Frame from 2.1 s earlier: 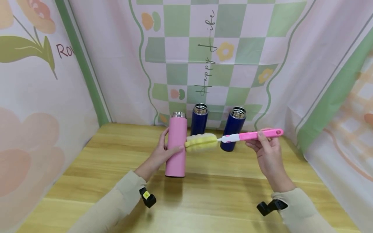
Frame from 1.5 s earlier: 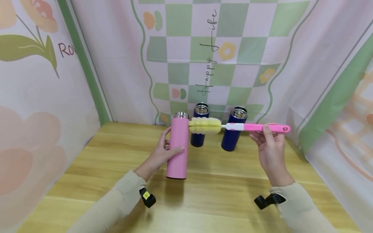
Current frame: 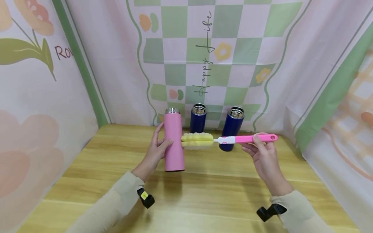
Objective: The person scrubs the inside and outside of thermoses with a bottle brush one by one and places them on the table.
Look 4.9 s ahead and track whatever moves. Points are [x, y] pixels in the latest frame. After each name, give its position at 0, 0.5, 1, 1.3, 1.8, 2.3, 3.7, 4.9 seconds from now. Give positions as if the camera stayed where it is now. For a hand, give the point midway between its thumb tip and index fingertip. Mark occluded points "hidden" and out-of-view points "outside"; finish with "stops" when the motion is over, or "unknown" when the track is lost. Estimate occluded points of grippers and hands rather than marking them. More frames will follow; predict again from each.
bottle brush with pink handle and yellow sponge: [230, 140] [227, 148] [228, 151] [226, 153] [226, 150] [227, 141] [232, 128] [229, 136]
left hand: [175, 130] [171, 130] [174, 130] [173, 129] [174, 130] [174, 132] [181, 138] [176, 131]
right hand: [263, 136] [260, 142] [260, 143] [259, 145] [259, 141] [260, 135] [266, 125] [262, 133]

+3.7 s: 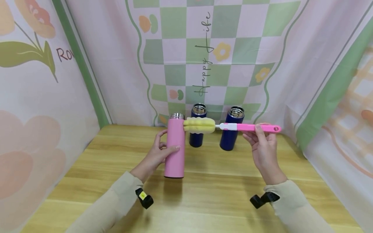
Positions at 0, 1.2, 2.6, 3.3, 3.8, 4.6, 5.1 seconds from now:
pink thermos: [175, 146] [174, 141] [175, 143] [175, 145] [177, 145] [175, 142] [174, 139]
bottle brush with pink handle and yellow sponge: [232, 127] [229, 135] [229, 142] [231, 131] [233, 127] [230, 131] [231, 140]
left hand: [181, 137] [176, 131] [176, 132] [180, 135] [180, 135] [179, 131] [178, 129]
right hand: [265, 124] [262, 132] [262, 135] [263, 128] [265, 125] [263, 128] [264, 134]

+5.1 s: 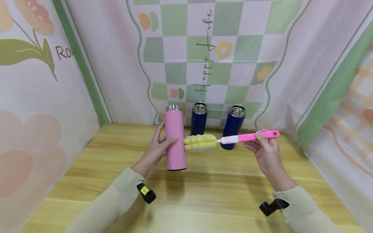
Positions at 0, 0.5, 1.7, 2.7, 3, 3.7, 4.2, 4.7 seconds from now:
bottle brush with pink handle and yellow sponge: [232, 139] [232, 146] [226, 154] [220, 156] [223, 156] [216, 157] [212, 157] [220, 155]
right hand: [266, 134] [265, 138] [259, 144] [252, 145] [254, 145] [248, 145] [242, 146] [251, 146]

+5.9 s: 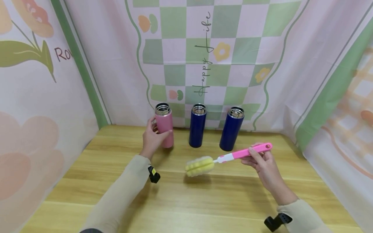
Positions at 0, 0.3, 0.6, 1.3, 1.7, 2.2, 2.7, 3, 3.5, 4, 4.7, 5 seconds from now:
dark blue thermos: [198, 126] [198, 126] [198, 126] [198, 126] [198, 126] [198, 126] [198, 126] [197, 125] [197, 127] [195, 130] [189, 141] [187, 144]
bottle brush with pink handle and yellow sponge: [229, 157] [231, 157] [232, 157] [234, 155] [236, 155] [242, 155] [246, 156] [247, 156] [253, 153] [259, 147] [269, 140] [270, 137]
left hand: [172, 123] [170, 122] [170, 122] [168, 121] [167, 121] [184, 122] [201, 124] [205, 123] [204, 124] [203, 127] [199, 140] [197, 144]
right hand: [258, 149] [260, 149] [261, 149] [263, 148] [267, 148] [272, 148] [275, 150] [277, 150] [285, 148] [292, 145] [307, 138] [308, 136]

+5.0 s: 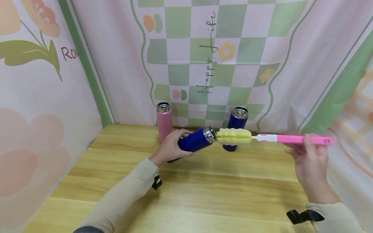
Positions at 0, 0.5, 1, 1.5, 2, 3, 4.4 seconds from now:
bottle brush with pink handle and yellow sponge: [274, 138] [269, 139] [264, 139] [257, 139] [246, 139] [234, 141] [224, 142]
right hand: [313, 137] [307, 137] [299, 136] [291, 134] [279, 134] [266, 136] [258, 135]

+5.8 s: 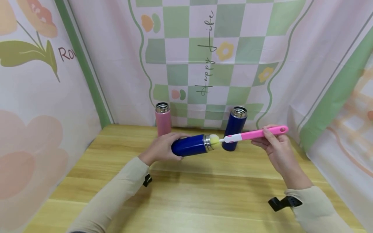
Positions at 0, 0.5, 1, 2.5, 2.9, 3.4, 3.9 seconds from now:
dark blue thermos: [184, 147] [184, 147] [187, 147] [195, 147] [193, 146] [188, 144] [183, 145]
bottle brush with pink handle and yellow sponge: [237, 137] [239, 138] [239, 139] [225, 141] [223, 140] [230, 137] [233, 136]
left hand: [194, 148] [194, 147] [196, 148] [205, 148] [203, 147] [198, 145] [194, 146]
right hand: [270, 130] [272, 132] [272, 133] [243, 137] [253, 132] [263, 131] [266, 130]

